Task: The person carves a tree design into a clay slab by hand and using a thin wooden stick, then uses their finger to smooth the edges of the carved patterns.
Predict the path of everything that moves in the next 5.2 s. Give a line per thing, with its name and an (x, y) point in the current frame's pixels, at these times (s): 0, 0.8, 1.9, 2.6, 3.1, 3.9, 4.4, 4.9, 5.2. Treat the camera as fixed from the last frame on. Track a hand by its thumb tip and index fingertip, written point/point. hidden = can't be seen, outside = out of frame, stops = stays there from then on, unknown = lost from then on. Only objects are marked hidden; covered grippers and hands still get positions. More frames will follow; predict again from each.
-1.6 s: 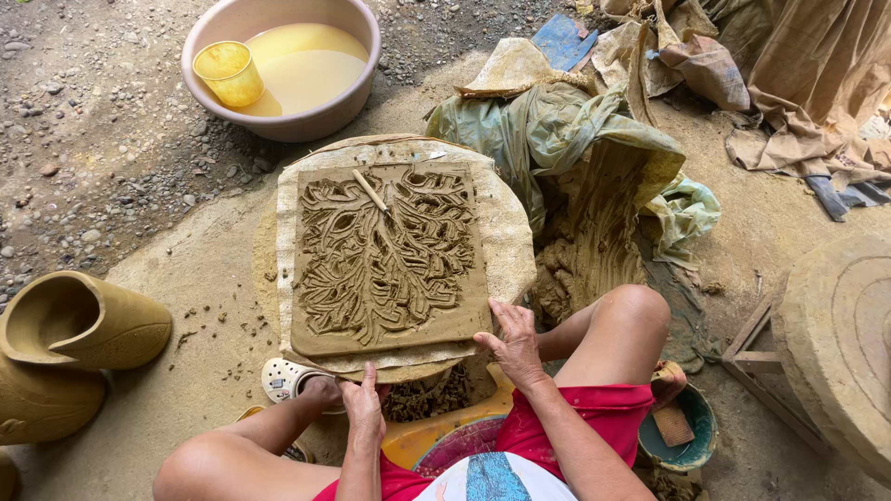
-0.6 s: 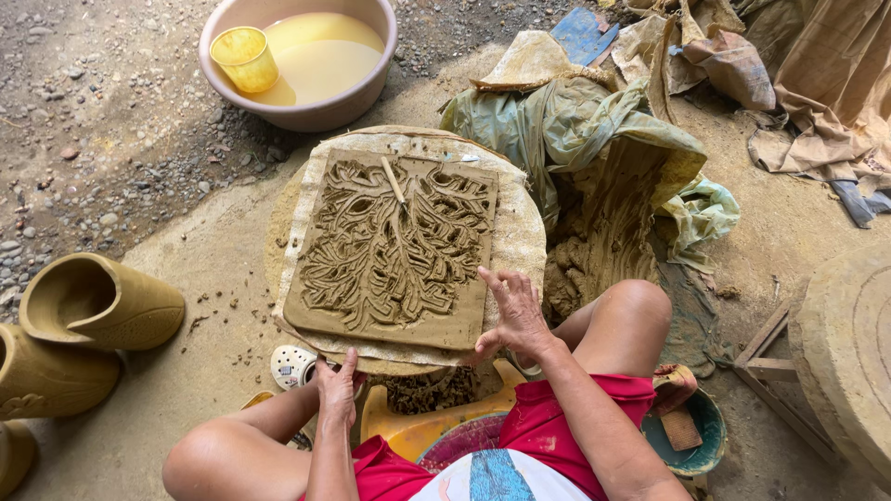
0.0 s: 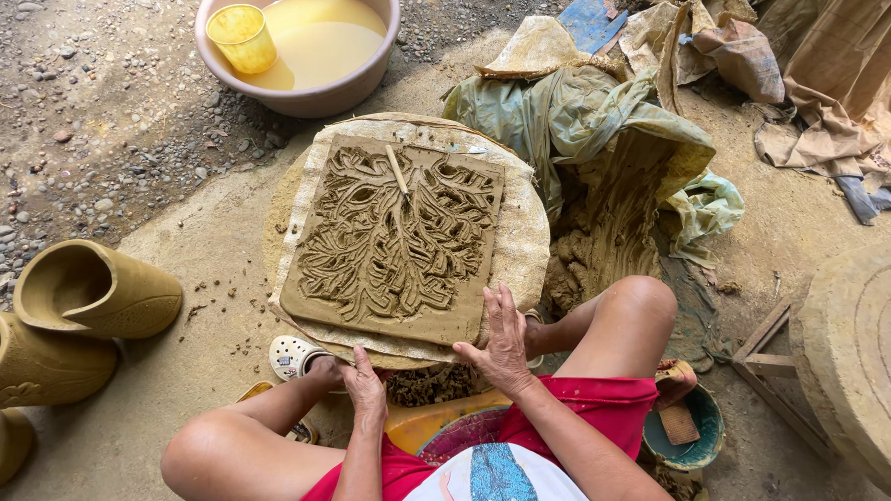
left hand: (355, 347)/(359, 350) (344, 352)/(329, 350) (345, 342)/(318, 342) (340, 344)/(316, 350) (337, 340)/(312, 344) (338, 340)/(314, 344) (339, 338)/(314, 341) (345, 342)/(317, 347) (348, 344)/(319, 350)
right hand: (454, 348)/(487, 288) (451, 374)/(474, 301) (442, 369)/(429, 303) (458, 356)/(445, 285) (445, 360)/(433, 298) (429, 389)/(433, 322) (430, 339)/(481, 282) (446, 339)/(494, 280) (450, 332)/(503, 273)

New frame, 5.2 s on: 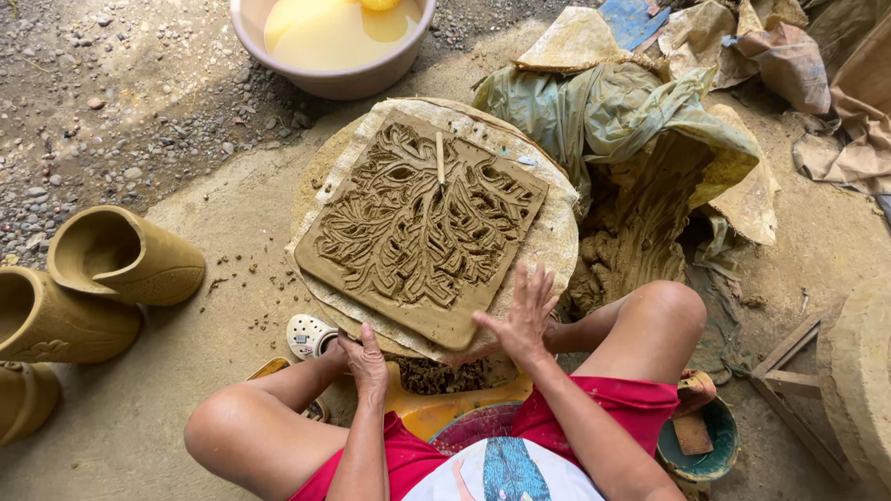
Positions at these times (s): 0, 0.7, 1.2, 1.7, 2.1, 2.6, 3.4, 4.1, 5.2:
white woven sack mat: (434, 232) (436, 230) (431, 232) (437, 238) (436, 240) (450, 241) (439, 247) stops
round pottery turntable: (433, 231) (434, 230) (429, 232) (434, 238) (435, 240) (451, 239) (441, 242) stops
left hand: (365, 326)/(336, 330) (375, 330)/(341, 338) (373, 329)/(338, 343) (367, 327)/(342, 334) (381, 345)/(354, 339) (353, 337)/(334, 335) (361, 299)/(319, 297) (412, 314)/(369, 294) (430, 352)/(373, 294)
right hand: (468, 320)/(526, 264) (452, 351)/(482, 269) (439, 343)/(467, 262) (481, 305)/(539, 249) (452, 348)/(487, 276) (506, 299)/(562, 251) (559, 269)/(611, 245) (560, 268)/(598, 246) (551, 259)/(582, 251)

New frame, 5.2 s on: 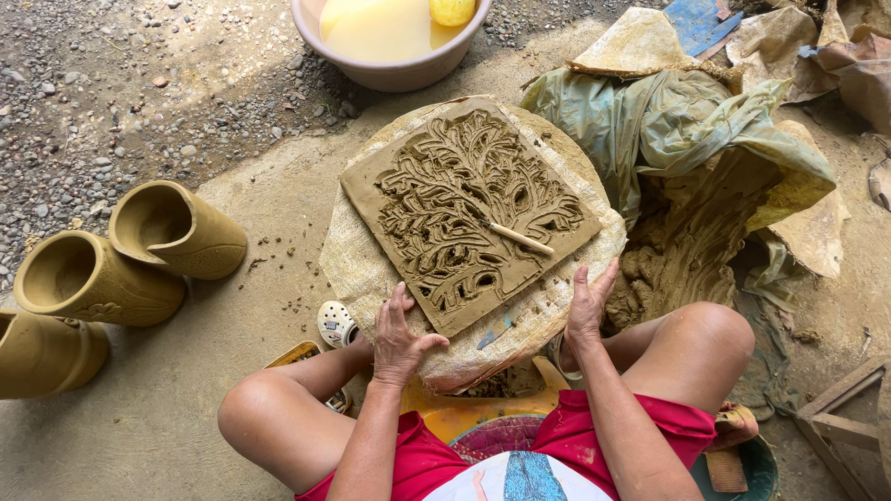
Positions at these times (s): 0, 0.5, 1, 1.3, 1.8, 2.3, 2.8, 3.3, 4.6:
left hand: (451, 345)/(401, 282) (453, 341)/(400, 279) (464, 311)/(397, 291) (453, 319)/(406, 293) (453, 324)/(400, 289) (468, 344)/(405, 299) (450, 331)/(392, 269) (447, 319)/(378, 247) (388, 267)/(309, 215)
right hand: (584, 265)/(617, 260) (582, 260)/(618, 253) (573, 265)/(614, 258) (572, 262)/(613, 253) (571, 261)/(615, 252) (573, 260)/(618, 250) (577, 253)/(622, 241) (581, 246)/(622, 233) (586, 238)/(626, 223)

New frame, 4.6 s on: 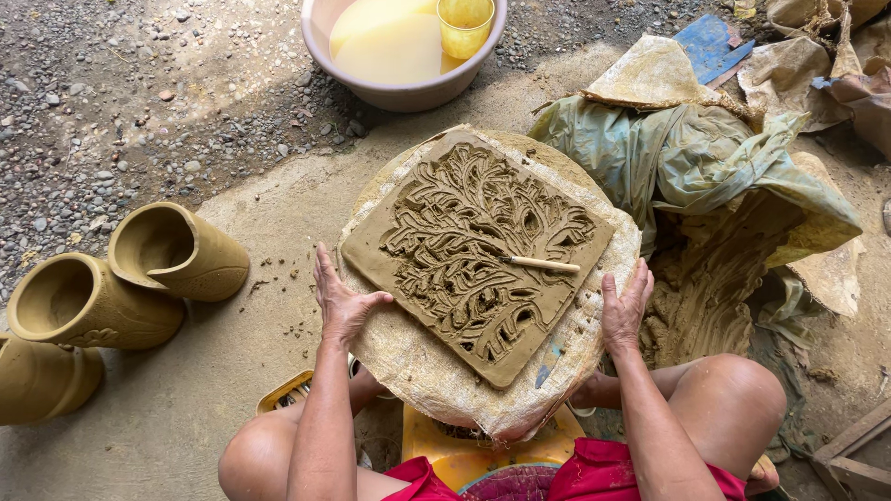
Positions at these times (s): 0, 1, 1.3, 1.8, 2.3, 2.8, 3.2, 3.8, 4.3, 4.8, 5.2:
white woven sack mat: (483, 280) (476, 274) (483, 275) (479, 275) (485, 275) (486, 272) (487, 266) (482, 266) stops
left hand: (397, 298)/(315, 241) (442, 331)/(431, 329) (324, 328)/(357, 318) (360, 367)/(385, 351) (381, 380)/(427, 357) (398, 383)/(452, 364) (390, 383)/(438, 371) (355, 308)/(349, 306) (357, 312)/(351, 308) (373, 325)/(359, 324) (377, 336)/(363, 334)
right hand: (605, 272)/(646, 257) (520, 390)/(551, 348) (523, 380)/(562, 342) (523, 356)/(564, 324) (509, 362)/(544, 320) (485, 387)/(513, 338) (461, 419)/(468, 363) (570, 309)/(603, 281) (501, 355)/(544, 319) (482, 379)/(525, 338) (462, 428)/(494, 374)

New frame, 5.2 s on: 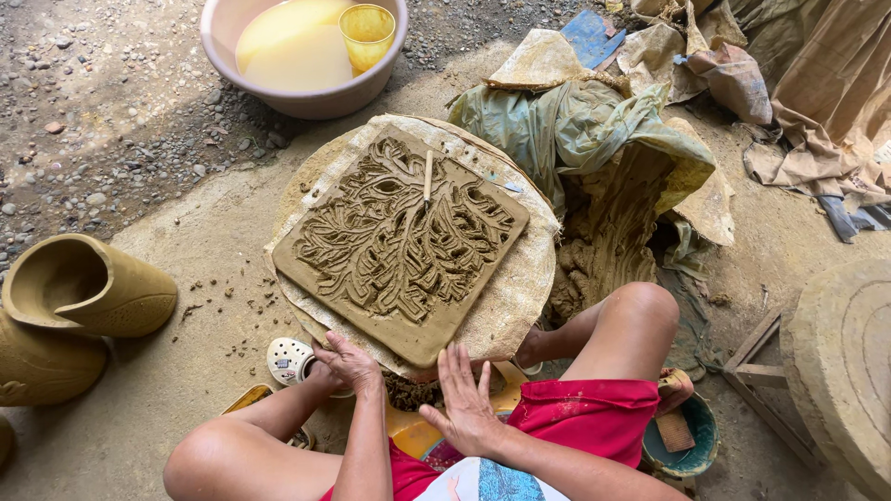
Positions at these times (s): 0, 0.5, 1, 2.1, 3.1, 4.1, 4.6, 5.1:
carved square clay slab: (402, 239) (410, 244) (410, 238) (405, 243) (417, 248) (422, 237) stops
left hand: (326, 337)/(311, 340) (257, 297)/(274, 292) (283, 297)/(287, 303) (292, 316)/(290, 316) (304, 338)/(308, 334) (294, 303)/(298, 305) (324, 328)/(314, 331) (334, 331)/(317, 342)
right hand: (422, 406)/(445, 351) (535, 233)/(548, 204) (530, 204)/(536, 193) (515, 269)/(502, 260) (513, 304)/(518, 284) (531, 292)/(552, 264) (515, 284)/(540, 254) (487, 312)/(506, 275)

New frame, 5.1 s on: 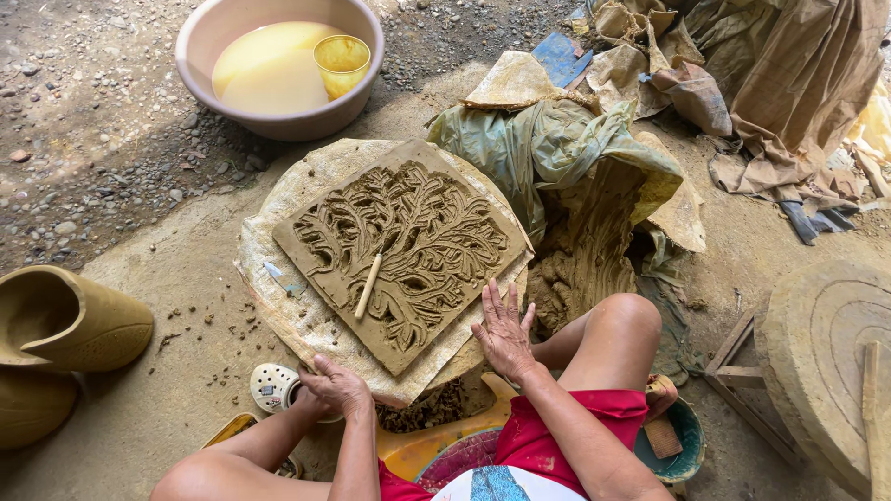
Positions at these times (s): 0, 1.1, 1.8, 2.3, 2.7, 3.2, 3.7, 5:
left hand: (314, 354)/(298, 366) (315, 360)/(305, 365) (302, 325)/(270, 340) (303, 330)/(272, 347) (310, 345)/(285, 363) (345, 361)/(314, 385) (326, 378)/(309, 389) (292, 313)/(277, 332)
right hand: (469, 327)/(485, 289) (409, 404)/(419, 403) (527, 247)/(523, 226) (517, 247)/(514, 232) (477, 274)/(480, 274) (461, 351)/(470, 329) (478, 337)/(490, 313) (505, 306)/(527, 280)

